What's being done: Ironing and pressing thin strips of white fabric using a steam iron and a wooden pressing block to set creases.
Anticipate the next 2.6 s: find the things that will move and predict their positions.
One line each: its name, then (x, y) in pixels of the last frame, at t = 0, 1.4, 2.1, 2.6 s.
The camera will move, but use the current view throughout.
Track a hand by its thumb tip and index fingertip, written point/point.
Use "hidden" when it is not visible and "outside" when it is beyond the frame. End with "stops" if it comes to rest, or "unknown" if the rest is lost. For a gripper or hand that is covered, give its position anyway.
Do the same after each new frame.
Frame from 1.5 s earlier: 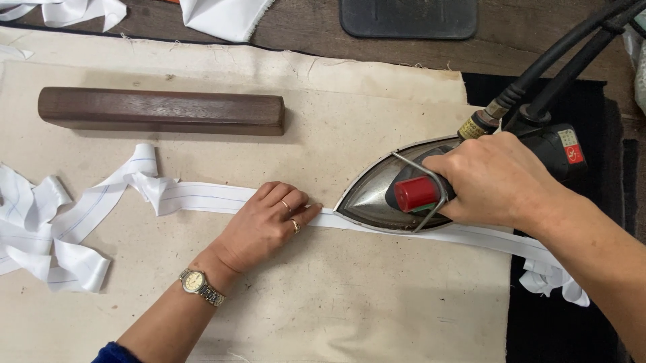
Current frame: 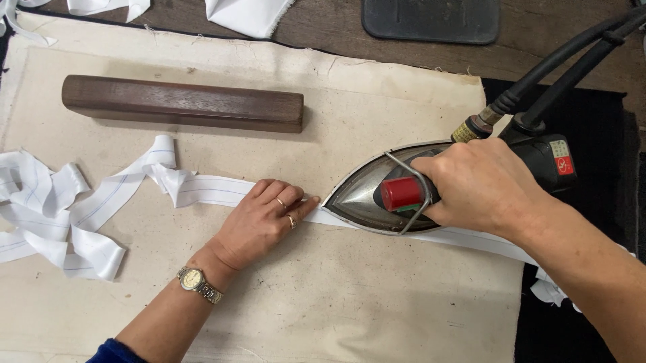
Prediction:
steam iron with red knob: (434, 189) (412, 185) (408, 184) (389, 183)
long white fabric strip: (234, 193) (276, 205) (279, 205) (266, 205)
left hand: (298, 208)/(317, 198) (265, 197)/(286, 184) (261, 198)/(279, 190) (250, 192)/(272, 180)
right hand: (426, 200)/(439, 194) (415, 197)/(419, 194) (408, 197)/(415, 195) (388, 194)/(398, 190)

